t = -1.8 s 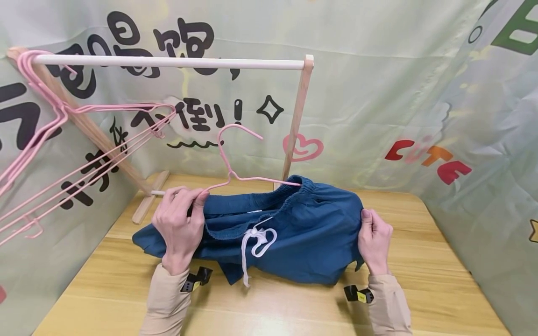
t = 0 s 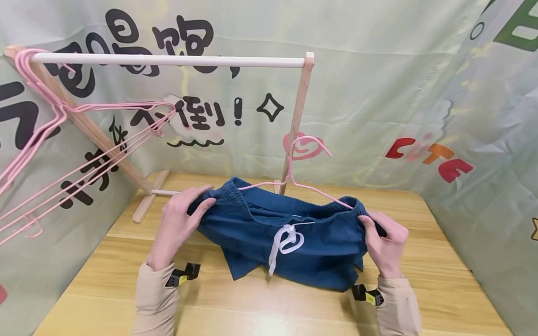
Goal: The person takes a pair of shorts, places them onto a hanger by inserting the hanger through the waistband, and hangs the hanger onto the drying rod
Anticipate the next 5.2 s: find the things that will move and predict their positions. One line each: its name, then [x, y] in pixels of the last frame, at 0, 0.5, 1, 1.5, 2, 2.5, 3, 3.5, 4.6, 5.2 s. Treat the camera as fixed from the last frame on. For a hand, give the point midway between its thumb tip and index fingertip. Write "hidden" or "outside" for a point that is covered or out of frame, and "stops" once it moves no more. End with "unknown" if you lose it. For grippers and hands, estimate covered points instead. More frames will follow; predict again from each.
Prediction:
blue shorts with white drawstring: [286, 241] [288, 239] [287, 238] [281, 241] [274, 243] [259, 237] [242, 226] [232, 223] [225, 219] [196, 206]
pink wire hanger: [290, 181] [299, 179] [299, 179] [280, 182] [273, 182] [259, 174] [242, 164] [231, 162] [223, 159] [188, 138]
left hand: [216, 194] [206, 196] [202, 196] [220, 199] [215, 195] [199, 188] [179, 185] [167, 183] [161, 184] [118, 169]
right hand: [366, 215] [374, 213] [375, 213] [359, 215] [349, 213] [346, 205] [336, 169] [311, 122] [294, 109] [294, 108]

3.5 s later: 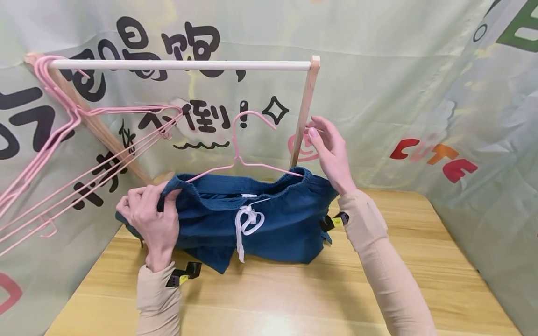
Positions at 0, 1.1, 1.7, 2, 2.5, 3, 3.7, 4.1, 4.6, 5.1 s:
blue shorts with white drawstring: [240, 222] [233, 219] [204, 206] [190, 197] [176, 190] [158, 177] [153, 179] [153, 182] [150, 184] [149, 187]
pink wire hanger: [238, 162] [230, 160] [196, 140] [178, 122] [149, 105] [135, 96] [134, 100] [136, 105] [134, 107] [133, 111]
left hand: [177, 183] [170, 184] [130, 170] [110, 163] [85, 155] [74, 146] [76, 147] [77, 152] [77, 156] [76, 158]
right hand: [316, 123] [299, 111] stops

